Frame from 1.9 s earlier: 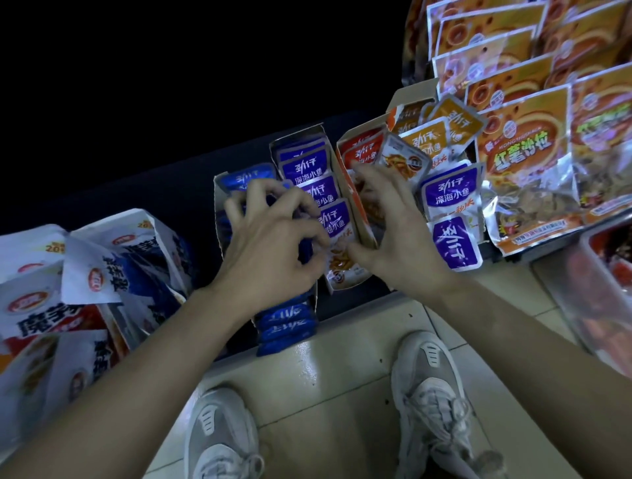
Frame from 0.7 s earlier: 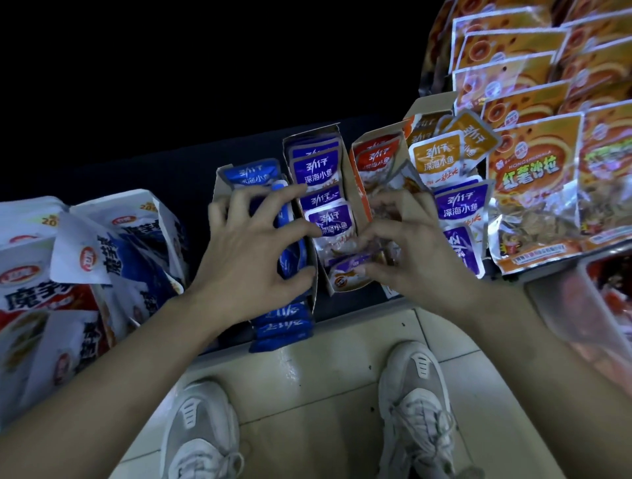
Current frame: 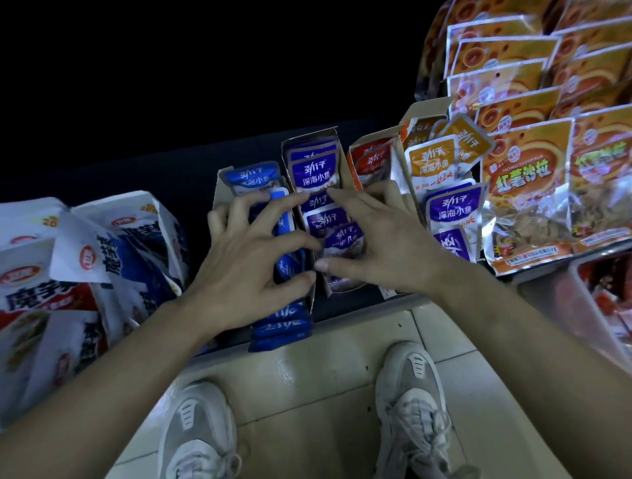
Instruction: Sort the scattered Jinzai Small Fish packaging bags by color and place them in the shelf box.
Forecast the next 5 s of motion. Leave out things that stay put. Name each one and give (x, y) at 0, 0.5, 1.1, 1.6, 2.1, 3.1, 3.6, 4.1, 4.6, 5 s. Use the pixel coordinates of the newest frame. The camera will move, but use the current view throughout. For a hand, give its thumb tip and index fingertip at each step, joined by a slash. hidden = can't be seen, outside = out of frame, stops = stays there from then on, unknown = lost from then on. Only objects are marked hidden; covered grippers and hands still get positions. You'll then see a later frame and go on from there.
orange Jinzai fish packet: (409, 178) (409, 178) (409, 178) (406, 209) (476, 130) (487, 171) (532, 139) (476, 141) (480, 180) (480, 180)
purple Jinzai fish packet: (451, 246) (451, 246) (451, 246) (451, 246) (451, 246) (465, 261) (461, 194) (451, 200) (464, 183) (417, 155)
bunch of purple Jinzai fish packets: (455, 211) (455, 211) (455, 211) (455, 211) (455, 211) (455, 211) (455, 211) (455, 211) (455, 226) (464, 236)
small stack of purple Jinzai fish packets: (344, 247) (339, 247) (365, 291) (363, 282) (364, 253) stops
left hand: (314, 273)/(318, 249) (306, 276)/(313, 249) (313, 269)/(316, 229) (369, 305)/(367, 260) (326, 236)/(326, 222) (451, 296)/(439, 227) (379, 199)/(387, 182) (383, 202)/(384, 183) (378, 188)/(370, 171) (329, 160)/(315, 146)
right hand: (319, 259)/(329, 188) (315, 272)/(324, 220) (352, 277)/(351, 244) (390, 232)/(392, 191) (503, 148)/(500, 143) (535, 176)/(528, 183) (601, 142)/(604, 129) (513, 145)/(506, 129) (463, 226)/(479, 201) (451, 249)/(462, 224)

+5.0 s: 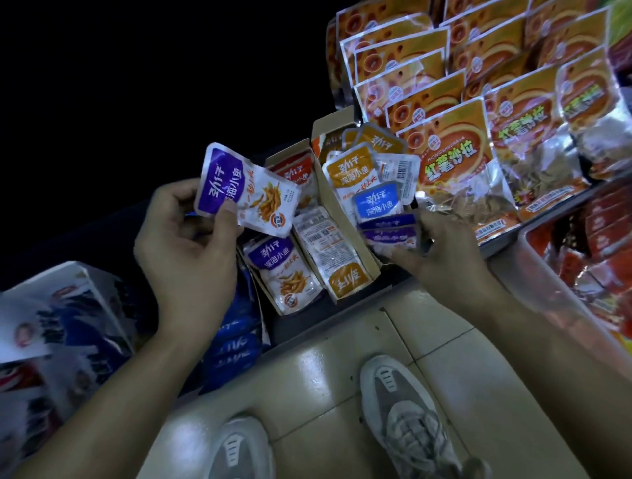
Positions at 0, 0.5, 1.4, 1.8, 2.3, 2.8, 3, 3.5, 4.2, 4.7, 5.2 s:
purple Jinzai fish packet: (247, 191) (235, 207) (212, 238) (254, 257) hidden hidden hidden hidden hidden hidden hidden
bunch of purple Jinzai fish packets: (391, 234) (413, 205) (352, 262) (314, 240) (278, 265) (281, 253) (286, 256) (287, 285) stops
blue Jinzai fish packet: (378, 205) (378, 205) (378, 205) (378, 205) (378, 205) (378, 205) (378, 205) (380, 215) (441, 223) (431, 255) (418, 246)
orange Jinzai fish packet: (331, 253) (331, 253) (331, 253) (331, 253) (331, 253) (331, 253) (331, 253) (340, 256) (330, 210) (374, 189) (403, 231)
left hand: (225, 197)/(208, 188) (262, 246)/(231, 203) (235, 228)/(216, 232) (263, 266)/(256, 242) (254, 268)/(257, 235) (282, 284)/(279, 265) (292, 270)/(282, 253) (348, 254)/(313, 212) (327, 216)/(320, 198) (380, 198)/(358, 150) (345, 249)/(306, 221)
right hand: (383, 248)/(388, 222) (404, 205)/(406, 196) (353, 260)/(350, 229) (302, 236)/(294, 220) (302, 283)/(298, 233) (351, 269)/(341, 249) (362, 282)/(362, 262) (371, 236)/(383, 176) (448, 222)/(451, 218) (445, 253)/(446, 244) (418, 240)/(420, 228)

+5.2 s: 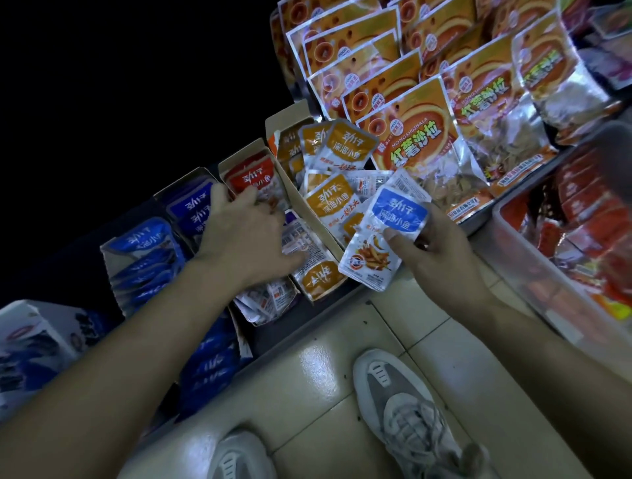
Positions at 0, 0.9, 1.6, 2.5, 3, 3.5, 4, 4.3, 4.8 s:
blue Jinzai fish packet: (383, 238) (381, 277) (407, 254) (333, 288) (194, 301) (186, 309) (188, 328) hidden hidden
orange Jinzai fish packet: (311, 259) (311, 258) (317, 251) (150, 243) (22, 267) outside (71, 281) (176, 285) (266, 282)
purple Jinzai fish packet: hidden hidden hidden (211, 266) (196, 275) (179, 286) (161, 298) (233, 314) (266, 306)
left hand: (315, 249)/(275, 224) (301, 242)/(284, 220) (302, 223)/(296, 220) (124, 236)/(126, 243) (6, 276)/(11, 266) outside (69, 286)/(90, 280) (173, 288)/(124, 258) (252, 305)/(247, 294)
right hand: (388, 230)/(389, 217) (382, 272)/(375, 249) (402, 251)/(405, 240) (346, 278)/(343, 261) (225, 290)/(239, 289) (185, 301)/(204, 304) (203, 284)/(216, 247) (259, 278)/(254, 272) (313, 255)/(291, 260)

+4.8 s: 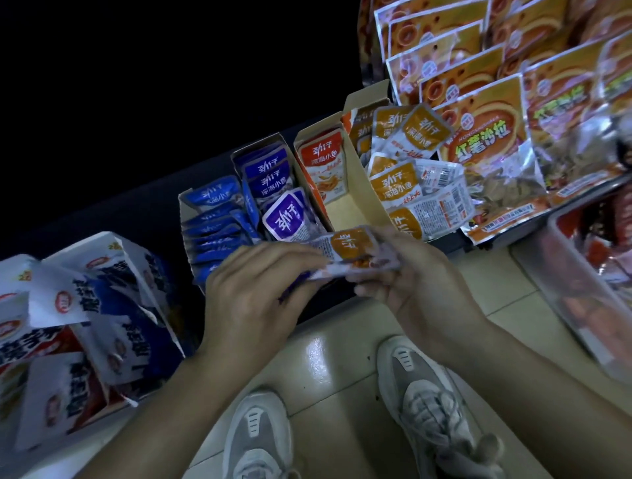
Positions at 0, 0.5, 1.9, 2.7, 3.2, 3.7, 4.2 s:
orange Jinzai fish packet: (348, 247) (385, 256) (420, 195) stops
purple Jinzai fish packet: (331, 272) (361, 221) (362, 224) hidden hidden hidden hidden
left hand: (322, 268)/(318, 258) (349, 232)/(347, 228) (296, 255)/(273, 211) (248, 266)/(224, 238) (245, 254)/(234, 235) (269, 284)/(264, 257) (372, 236)/(363, 215)
right hand: (383, 231)/(355, 234) (405, 245)/(399, 239) (379, 225)/(372, 213) (286, 277)/(267, 226) (307, 264)/(304, 227) (310, 279)/(297, 241) (448, 163)/(456, 148)

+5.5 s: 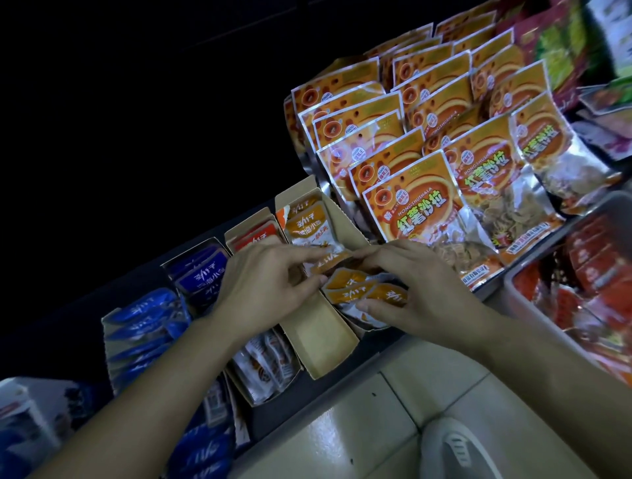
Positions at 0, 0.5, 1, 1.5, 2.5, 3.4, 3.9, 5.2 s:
blue Jinzai fish packet: hidden hidden hidden hidden hidden hidden (362, 250) (183, 316)
bunch of orange Jinzai fish packets: (357, 281) (353, 281) (353, 281) (357, 289) (372, 281) (374, 269) (374, 273) (367, 269)
left hand: (327, 274)/(329, 247) (309, 224)/(309, 222) (318, 238)/(317, 220) (316, 228)/(309, 222) (321, 234)/(311, 223) (342, 244)/(325, 237) (334, 256)/(341, 252) (115, 337)/(113, 342)
right hand: (358, 303)/(360, 272) (363, 315)/(365, 287) (366, 319)/(364, 290) (377, 329)/(369, 292) (395, 310)/(387, 268) (406, 284)/(418, 260) (392, 280)/(401, 256) (263, 356)/(264, 301)

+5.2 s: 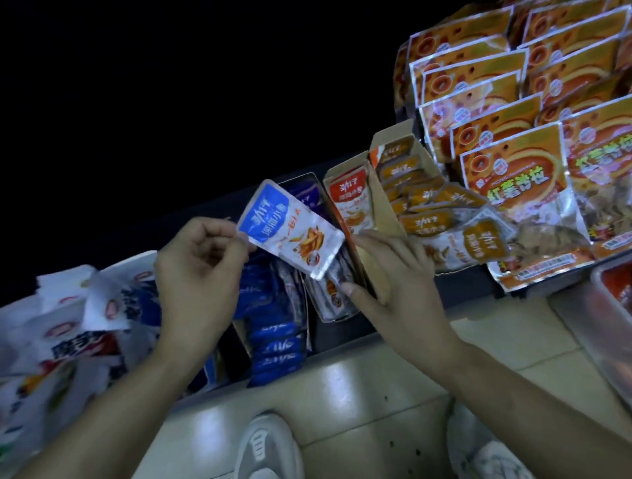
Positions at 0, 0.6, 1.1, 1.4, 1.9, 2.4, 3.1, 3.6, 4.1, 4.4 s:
blue Jinzai fish packet: (291, 229) (324, 240) (271, 280) hidden hidden hidden hidden hidden hidden hidden
bunch of orange Jinzai fish packets: (454, 227) (454, 227) (454, 227) (454, 227) (453, 227) (443, 234) (446, 238) (442, 229) (447, 213) (445, 208)
left hand: (238, 234)/(242, 236) (296, 304)/(274, 260) (266, 312)/(247, 271) (283, 301)/(272, 239) (334, 257)/(328, 228) (438, 234)/(433, 189) (416, 232)/(416, 200) (421, 187)/(413, 192) (416, 218)/(414, 190) (433, 195)/(427, 195)
right hand: (347, 280)/(353, 236) (323, 237)/(321, 249) (268, 268)/(262, 230) (280, 287)/(275, 245) (477, 226)/(486, 196) (456, 250)/(462, 236) (480, 263)/(488, 233) (472, 238)/(474, 214) (487, 218)/(498, 194) (490, 218)/(482, 209)

